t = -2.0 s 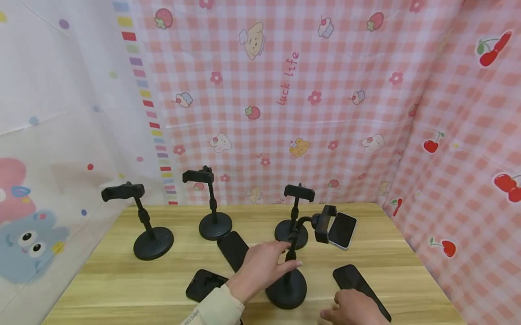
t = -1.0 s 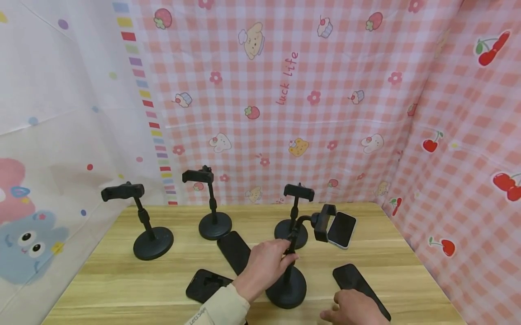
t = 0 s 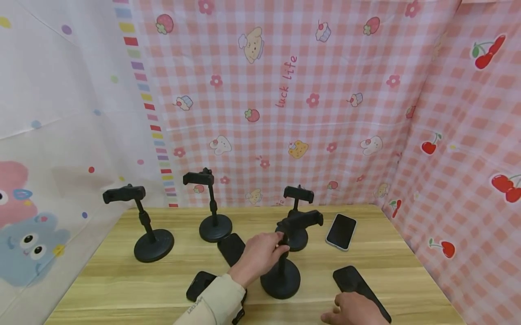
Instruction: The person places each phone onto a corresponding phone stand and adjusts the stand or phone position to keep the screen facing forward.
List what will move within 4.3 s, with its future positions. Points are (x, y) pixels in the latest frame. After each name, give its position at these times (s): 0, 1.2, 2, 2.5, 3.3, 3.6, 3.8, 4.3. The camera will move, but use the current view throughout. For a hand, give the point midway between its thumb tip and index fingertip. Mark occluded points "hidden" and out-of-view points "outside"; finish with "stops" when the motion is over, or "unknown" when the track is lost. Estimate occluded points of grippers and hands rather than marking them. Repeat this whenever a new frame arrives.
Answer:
left hand: (285, 244) (283, 238) (282, 236) (281, 240) (269, 219) (274, 213) (278, 213) (281, 213)

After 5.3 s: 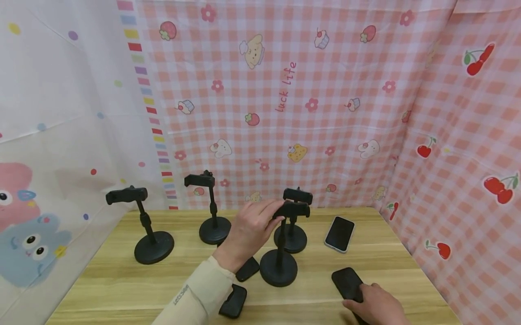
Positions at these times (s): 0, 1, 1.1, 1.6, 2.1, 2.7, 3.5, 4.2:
black smartphone: (353, 290) (355, 292) (355, 292) (355, 292) (355, 292) (354, 293) (354, 284) (347, 257)
right hand: (347, 293) (356, 301) (355, 302) (355, 306) (355, 307) (355, 306) (354, 299) (341, 272)

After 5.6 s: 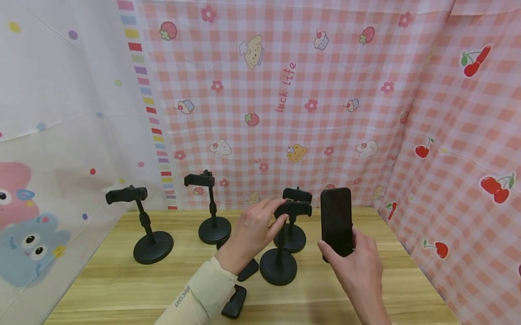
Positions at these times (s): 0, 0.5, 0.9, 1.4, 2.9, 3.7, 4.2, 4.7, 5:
black smartphone: (337, 224) (327, 217) (316, 214) (304, 214) (296, 210) (299, 209) (303, 208) stops
right hand: (329, 231) (318, 225) (309, 225) (300, 224) (293, 222) (295, 219) (297, 219) stops

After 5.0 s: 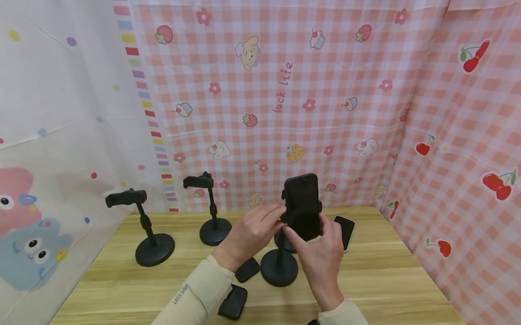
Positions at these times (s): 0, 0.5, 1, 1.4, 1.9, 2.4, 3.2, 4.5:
black smartphone: (302, 209) (301, 208) (301, 208) (300, 207) (300, 207) (295, 206) (290, 205) (289, 204)
left hand: (282, 213) (283, 213) (286, 210) (286, 210) (287, 211) (279, 210) (277, 204) (276, 204)
right hand: (299, 219) (296, 218) (295, 219) (302, 215) (308, 198) (302, 199) (297, 198) (295, 198)

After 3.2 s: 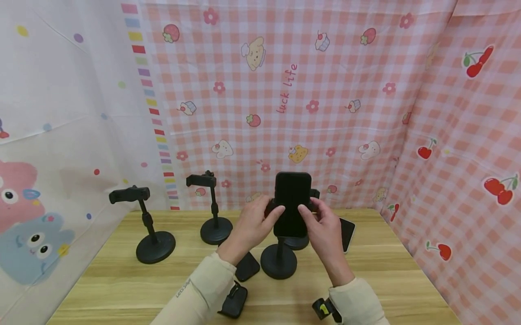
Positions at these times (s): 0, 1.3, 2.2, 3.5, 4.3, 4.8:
left hand: (280, 204) (279, 204) (282, 205) (279, 211) (267, 218) (258, 222)
right hand: (300, 199) (298, 198) (298, 198) (300, 201) (302, 218) (301, 233)

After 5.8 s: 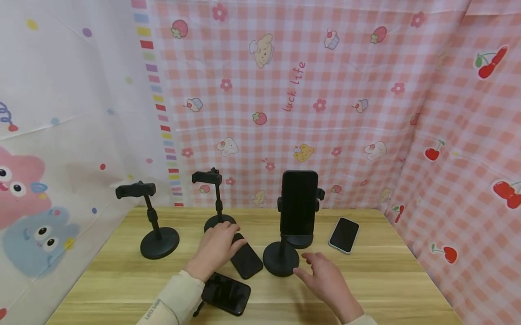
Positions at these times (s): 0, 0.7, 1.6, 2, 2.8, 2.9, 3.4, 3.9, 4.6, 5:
left hand: (243, 231) (228, 235) (212, 231) (210, 223) (215, 204) (216, 202) (220, 195) (220, 195) (220, 197) (224, 201)
right hand: (294, 259) (288, 274) (288, 299) (289, 302) stops

